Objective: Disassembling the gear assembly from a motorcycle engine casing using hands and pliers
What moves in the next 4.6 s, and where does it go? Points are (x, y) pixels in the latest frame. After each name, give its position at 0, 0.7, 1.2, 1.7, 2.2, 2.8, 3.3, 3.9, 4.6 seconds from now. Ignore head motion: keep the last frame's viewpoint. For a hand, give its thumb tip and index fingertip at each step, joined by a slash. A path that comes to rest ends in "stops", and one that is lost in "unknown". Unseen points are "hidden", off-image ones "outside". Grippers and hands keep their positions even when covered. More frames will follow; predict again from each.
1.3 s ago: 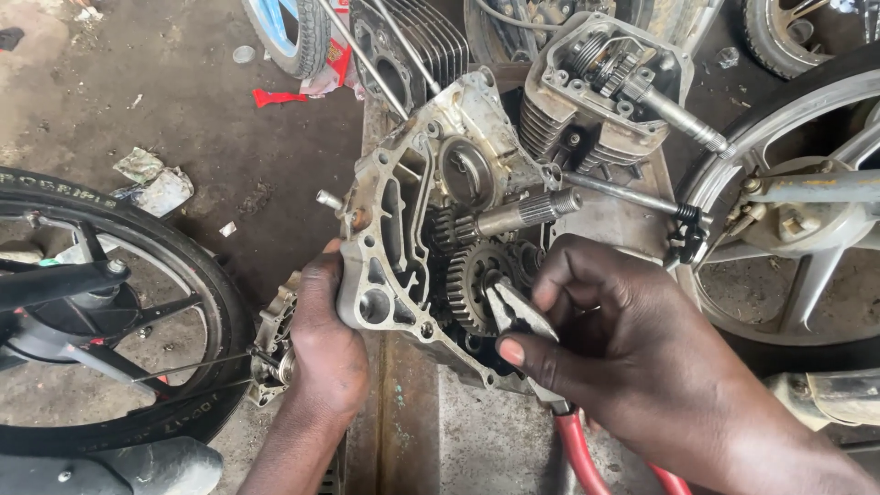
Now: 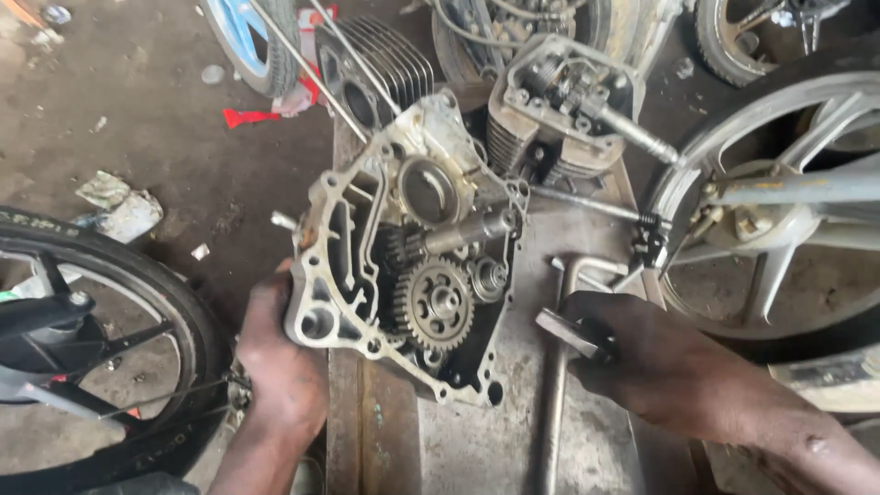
silver engine casing with gears: (407, 257) (405, 252) (403, 253) (407, 253) (403, 254) (398, 253) (386, 251) stops
red-handled pliers: (594, 346) (568, 303) (571, 289) (564, 295) (554, 292) (551, 288) (541, 270) (527, 274) (526, 285)
left hand: (281, 279)/(321, 282) (284, 278)/(318, 272) (280, 274)/(317, 260) (277, 278)/(319, 263) (279, 275)/(315, 265) (276, 272)/(313, 266) (261, 268)/(307, 241) (257, 270)/(293, 257) (257, 273)/(295, 249)
right hand: (574, 361)/(564, 353) (578, 364)/(550, 268) (571, 337)/(567, 317) (570, 333)/(558, 302) (543, 317)/(561, 301) (568, 361)/(532, 346) (592, 319)/(560, 297) (526, 320)/(539, 286) (555, 310)/(506, 249)

